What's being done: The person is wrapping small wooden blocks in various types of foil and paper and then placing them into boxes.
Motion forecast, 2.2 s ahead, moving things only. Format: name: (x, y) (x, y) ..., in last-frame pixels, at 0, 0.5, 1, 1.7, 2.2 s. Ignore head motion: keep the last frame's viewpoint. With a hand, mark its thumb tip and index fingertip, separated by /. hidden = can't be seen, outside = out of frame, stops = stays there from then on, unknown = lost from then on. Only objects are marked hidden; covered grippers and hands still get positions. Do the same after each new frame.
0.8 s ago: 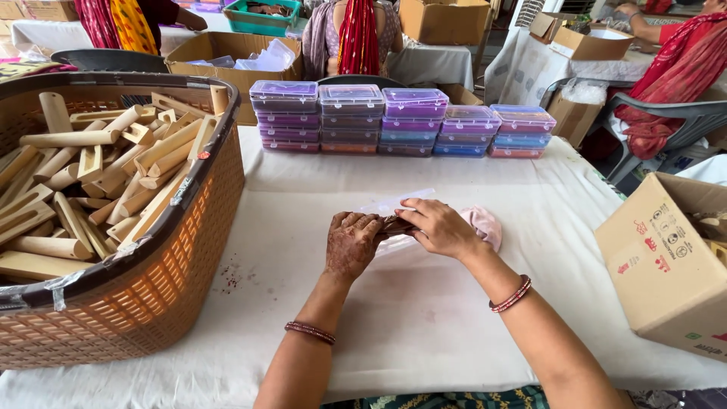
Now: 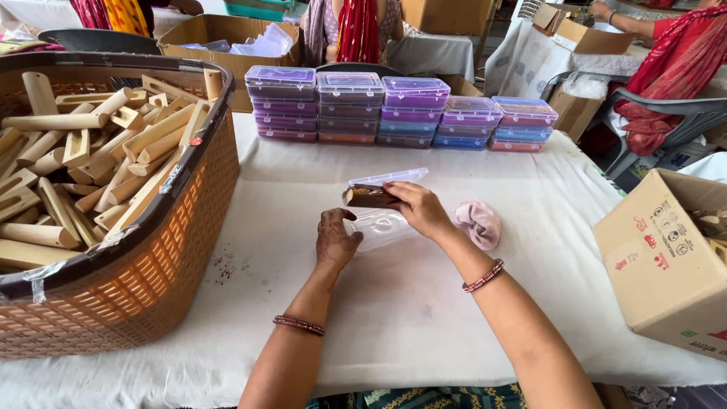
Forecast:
dark brown bundle of sticks: (373, 197) (373, 216) (368, 210) (478, 165) (544, 218)
clear plastic box with hinged lid: (384, 216) (388, 224) (386, 218) (480, 164) (544, 221)
left hand: (360, 235)/(350, 214) (345, 229)/(332, 203) (343, 227)/(338, 210) (333, 223)/(322, 216) (351, 217)/(344, 208)
right hand: (396, 202)/(388, 182) (397, 222)/(383, 207) (393, 211)/(388, 209) (483, 188)/(472, 180) (471, 220)/(483, 203)

